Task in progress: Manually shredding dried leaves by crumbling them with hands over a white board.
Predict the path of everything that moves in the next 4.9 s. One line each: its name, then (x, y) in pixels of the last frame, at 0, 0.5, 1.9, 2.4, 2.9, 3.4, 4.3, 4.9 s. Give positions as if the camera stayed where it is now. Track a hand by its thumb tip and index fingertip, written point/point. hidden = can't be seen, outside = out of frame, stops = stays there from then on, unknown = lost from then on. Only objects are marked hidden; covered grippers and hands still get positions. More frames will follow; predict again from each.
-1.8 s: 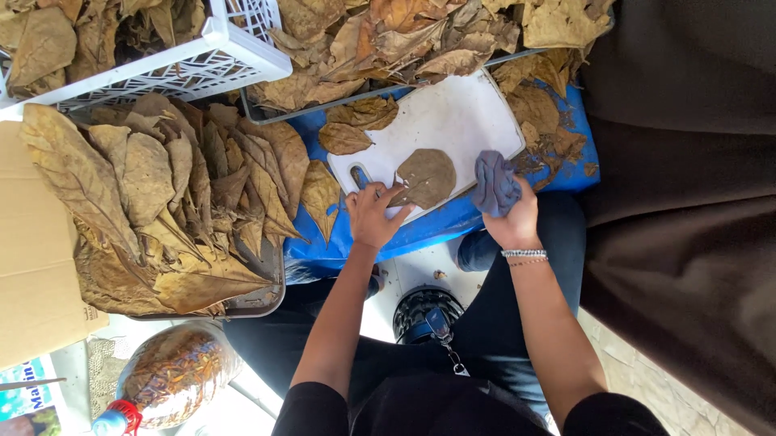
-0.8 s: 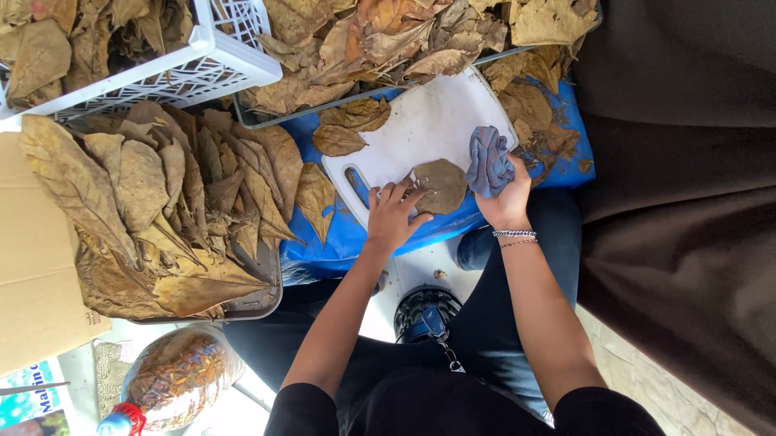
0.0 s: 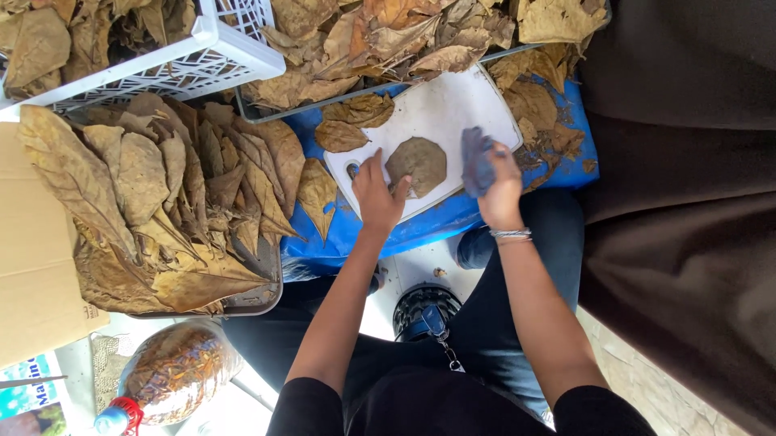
blue-grey cloth: (477, 161) (416, 162) (443, 143) (426, 151) (400, 158) (421, 152) (433, 152) (430, 148)
left hand: (407, 176)/(381, 148) (410, 187)/(405, 177) (413, 186)/(413, 180) (412, 184)/(405, 187) (409, 182)/(403, 189) (411, 184)/(408, 181) (408, 182)/(401, 192) (407, 184)/(400, 194)
right hand: (495, 154)/(486, 148) (426, 185)/(414, 164) (441, 159)/(447, 148) (429, 167)/(434, 157) (401, 169)/(406, 163) (424, 172)/(429, 161) (428, 168)/(434, 161) (430, 164)/(433, 160)

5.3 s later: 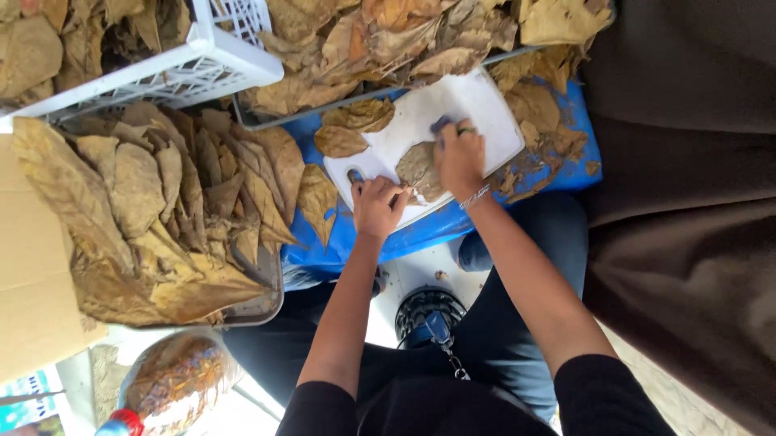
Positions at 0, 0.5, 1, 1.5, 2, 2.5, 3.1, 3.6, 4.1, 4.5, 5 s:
blue-grey cloth: (443, 127) (419, 140) (407, 146) (404, 168) (425, 161) (418, 161) (475, 195) (468, 187) (461, 183) (446, 188) (441, 189)
broad rounded brown dried leaf: (420, 170) (413, 170) (413, 169) (432, 164) (421, 170) (420, 166) (429, 166) (415, 169) (264, 199) (86, 179) (110, 184)
left hand: (407, 186)/(401, 194) (407, 186)/(400, 197) (407, 186)/(400, 195) (406, 186)/(397, 197) (406, 188)/(400, 197) (406, 186)/(399, 196) (421, 193)/(404, 185) (404, 191)/(391, 181) (271, 229)/(265, 242) (106, 208)/(104, 215) (157, 193)/(67, 188)
right hand: (437, 141)/(444, 134) (415, 155)/(421, 153) (404, 162)/(410, 159) (403, 182)/(410, 179) (417, 173)/(424, 173) (415, 173)/(421, 173) (488, 183)/(477, 179) (478, 161)/(483, 185) (468, 161)/(472, 179) (455, 169)/(450, 177) (447, 175)/(443, 182)

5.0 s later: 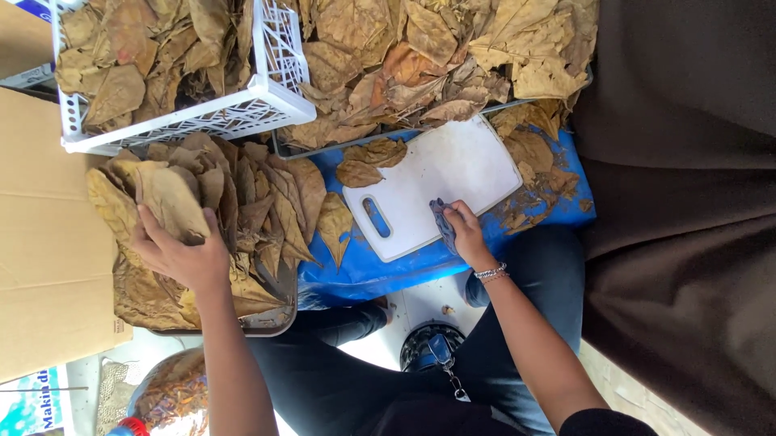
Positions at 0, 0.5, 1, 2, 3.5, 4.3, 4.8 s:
blue-grey cloth: (443, 223) (438, 224) (453, 221) (497, 39) (520, 31) (545, 25) (568, 33)
broad rounded brown dried leaf: (172, 203) (196, 186) (189, 202) stops
left hand: (207, 213)/(143, 204) (224, 202)/(190, 181) (175, 237)/(161, 193) (387, 316)/(392, 308) (394, 325)/(395, 308) (379, 320)/(378, 301) (378, 315)/(376, 295)
right hand: (448, 211)/(445, 216) (444, 214)/(441, 220) (462, 208)/(457, 213) (502, 52)/outside (522, 45)/(511, 27) (545, 29)/outside (561, 12)/outside

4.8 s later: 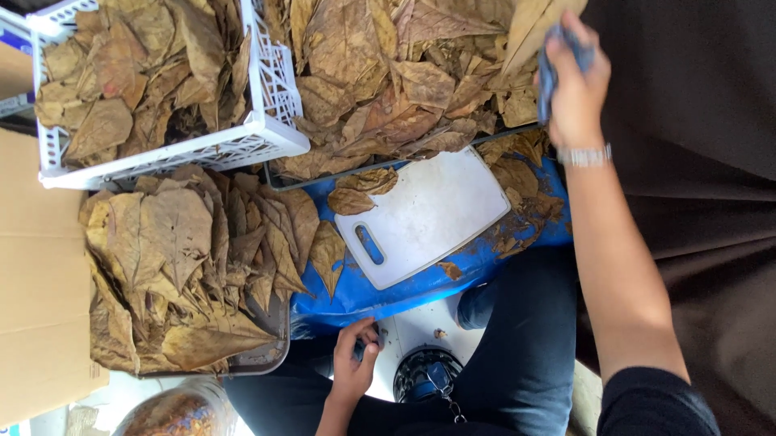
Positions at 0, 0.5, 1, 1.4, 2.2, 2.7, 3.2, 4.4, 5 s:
blue-grey cloth: (558, 63) (465, 239) (411, 240) (409, 229) (440, 201) (431, 207) (430, 208) (413, 226) (415, 223)
teardrop-shaped yellow-tan dried leaf: (533, 27) (440, 238) (438, 227) (434, 222) (428, 232) (425, 232) (423, 232) (436, 216) (437, 216)
left hand: (377, 342)/(373, 320) (402, 274)/(398, 257) (409, 258)/(404, 246) (413, 253)/(406, 246) (412, 250)/(408, 252) (410, 249)/(405, 251) (409, 247)/(402, 252) stops
right hand: (552, 44)/(564, 12) (451, 233)/(463, 211) (410, 254)/(405, 228) (416, 248)/(404, 228) (440, 222)/(434, 199) (437, 224)/(428, 208) (434, 224)/(427, 210) (414, 244)/(410, 231) (409, 224)/(414, 230)

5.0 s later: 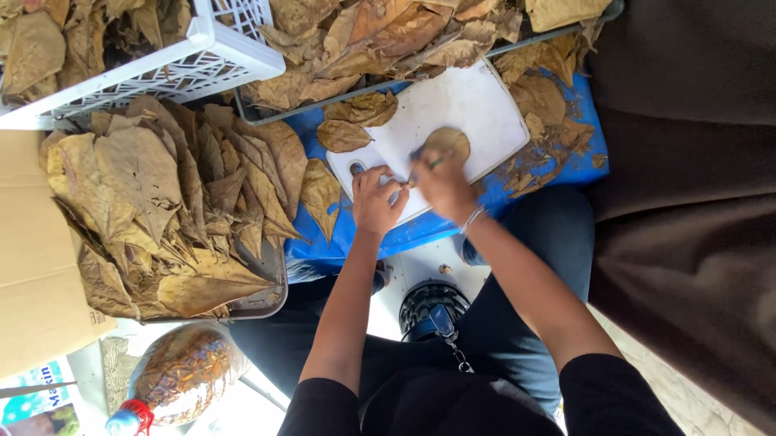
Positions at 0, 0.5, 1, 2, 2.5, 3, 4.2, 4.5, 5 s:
blue-grey cloth: (418, 160) (412, 180) (410, 173) (419, 155) (492, 155) (509, 173) (452, 175) (425, 175) (432, 155)
left hand: (407, 185)/(399, 191) (405, 184)/(397, 193) (405, 187)/(397, 193) (409, 183)/(399, 191) (409, 185)/(400, 191) (437, 184)/(414, 161) (427, 176)/(418, 176) (419, 175)/(416, 182) (422, 179)/(425, 180)
right hand: (411, 162)/(418, 168) (412, 198)/(407, 183) (414, 194)/(403, 179) (419, 178)/(413, 163) (508, 134)/(504, 143) (529, 154)/(528, 168) (461, 168)/(458, 158) (422, 187)/(422, 170) (429, 178)/(428, 162)

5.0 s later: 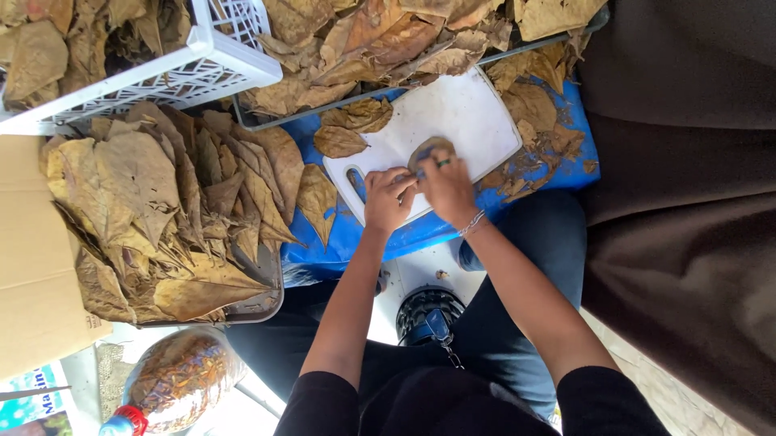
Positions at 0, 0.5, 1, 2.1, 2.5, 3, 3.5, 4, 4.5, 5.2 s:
blue-grey cloth: (426, 159) (436, 152) (443, 147) (435, 145) (450, 130) (443, 140) (429, 155) (421, 166) (418, 172) (452, 137)
teardrop-shaped yellow-tan dried leaf: (429, 155) (428, 159) (429, 160) (429, 163) (433, 161) (433, 161) (445, 155) (447, 156) (448, 155) (436, 162)
right hand: (422, 181)/(422, 165) (433, 166)/(439, 149) (438, 167)/(439, 151) (432, 169)/(427, 151) (447, 147)/(443, 135) (444, 163)/(436, 142) (431, 175)/(425, 152) (425, 180)/(415, 161) (423, 185)/(414, 166) (452, 151)/(448, 135)

